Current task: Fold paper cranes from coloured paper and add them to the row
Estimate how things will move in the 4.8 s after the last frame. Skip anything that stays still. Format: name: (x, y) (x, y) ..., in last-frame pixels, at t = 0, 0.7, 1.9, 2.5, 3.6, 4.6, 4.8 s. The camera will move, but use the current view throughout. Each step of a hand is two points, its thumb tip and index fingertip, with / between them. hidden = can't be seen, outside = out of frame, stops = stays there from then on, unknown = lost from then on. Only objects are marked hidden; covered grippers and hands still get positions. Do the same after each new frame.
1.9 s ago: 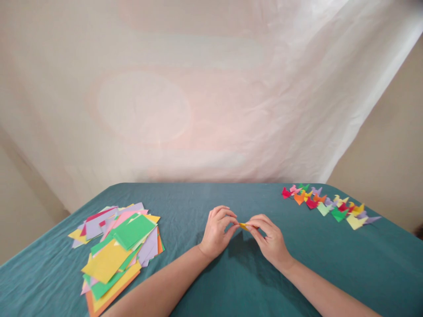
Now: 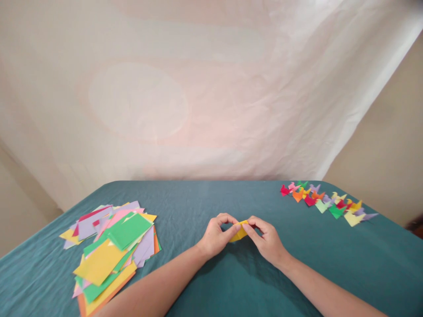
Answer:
yellow folded origami paper: (239, 232) (237, 230) (239, 231) (240, 233) (243, 219) stops
left hand: (239, 226)/(239, 228) (239, 225)/(237, 228) (240, 226)/(239, 230) (238, 224)/(237, 229) (235, 222)/(239, 215) (239, 225)/(242, 220) (241, 229)/(245, 222)
right hand: (246, 227)/(246, 233) (244, 227)/(248, 237) (246, 226)/(243, 230) (247, 224)/(247, 233) (250, 217)/(244, 220) (247, 224)/(242, 222) (246, 224)/(242, 221)

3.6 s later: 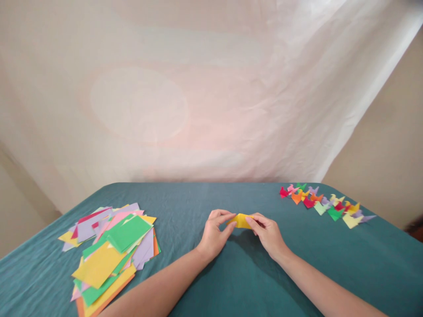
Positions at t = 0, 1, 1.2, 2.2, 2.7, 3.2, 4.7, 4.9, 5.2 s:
yellow folded origami paper: (243, 221) (241, 223) (242, 223) (241, 225) (241, 226) (241, 231) (244, 236) stops
left hand: (235, 223)/(238, 217) (239, 227)/(241, 222) (240, 230)/(244, 224) (238, 227)/(240, 228) (238, 227)/(239, 228) (239, 226)/(239, 229) (238, 232)/(237, 226) (238, 232)/(238, 227) (237, 231)/(240, 229)
right hand: (249, 219)/(244, 222) (246, 226)/(241, 224) (246, 226)/(241, 223) (245, 231)/(237, 226) (245, 231)/(236, 228) (245, 228)/(241, 233) (244, 225)/(243, 231) stops

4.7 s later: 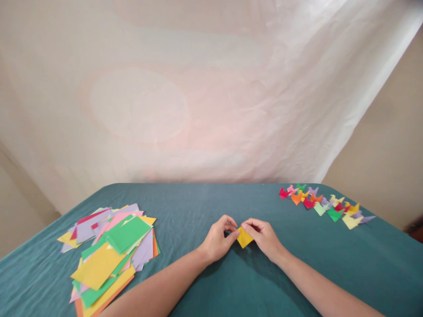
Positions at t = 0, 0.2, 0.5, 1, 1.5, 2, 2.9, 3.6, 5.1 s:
left hand: (238, 233)/(237, 227) (238, 233)/(238, 228) (237, 232)/(240, 230) (237, 234)/(241, 235) (238, 241)/(245, 238) (237, 242)/(246, 236) (223, 245)/(245, 246) (221, 250)/(243, 251) (222, 252)/(244, 250)
right hand: (244, 226)/(242, 232) (243, 226)/(243, 233) (242, 226)/(242, 232) (242, 226)/(242, 230) (241, 226)/(243, 227) (242, 226)/(242, 226) (242, 225)/(242, 227) (242, 225)/(243, 226) (245, 243)/(235, 230)

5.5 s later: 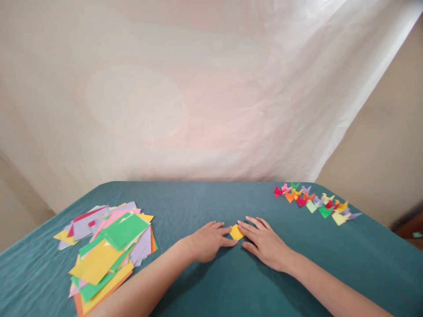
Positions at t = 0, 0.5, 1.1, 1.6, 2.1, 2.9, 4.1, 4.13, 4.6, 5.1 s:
left hand: (218, 249)/(239, 245) (218, 251)/(239, 245) (224, 251)/(239, 245) (229, 252)/(238, 242) (232, 252)/(238, 239) (234, 247)/(237, 236) (228, 230)/(233, 229) (228, 231)/(233, 230) (231, 246)/(240, 240) (231, 247)/(240, 240)
right hand: (244, 245)/(236, 228) (248, 250)/(240, 231) (243, 237)/(235, 230) (243, 238)/(236, 227) (247, 244)/(240, 233) (247, 242)/(242, 235) (246, 243)/(243, 238) (246, 243)/(243, 238) (247, 242)/(243, 238) (249, 240)/(241, 233)

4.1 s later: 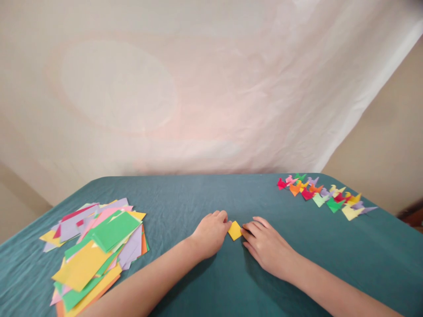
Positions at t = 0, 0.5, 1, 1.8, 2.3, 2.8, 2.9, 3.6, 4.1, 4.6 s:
left hand: (225, 230)/(231, 229) (228, 247)/(238, 240) (227, 248)/(238, 240) (228, 248)/(240, 237) (229, 246)/(240, 236) (230, 247)/(233, 242) (229, 250)/(232, 242) (231, 252)/(233, 245) (232, 251)/(237, 240) (235, 257)/(238, 240)
right hand: (245, 243)/(242, 237) (246, 242)/(241, 237) (248, 240)/(239, 233) (247, 235)/(239, 229) (247, 235)/(240, 235) (243, 233)/(240, 236) (242, 232)/(241, 236) (240, 230)/(243, 233) (239, 229)/(241, 232) (238, 227)/(241, 228)

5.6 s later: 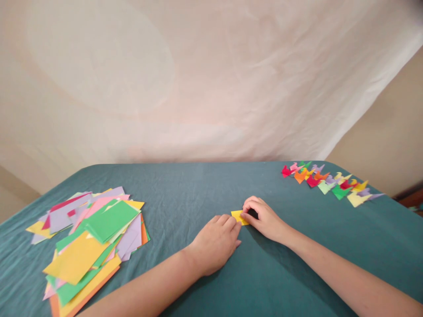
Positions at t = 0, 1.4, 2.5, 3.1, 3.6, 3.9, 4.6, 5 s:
right hand: (241, 213)/(245, 216) (251, 207)/(248, 211) (247, 216)/(242, 217) (248, 220)/(247, 224) (246, 215)/(250, 223) (245, 214)/(248, 220) stops

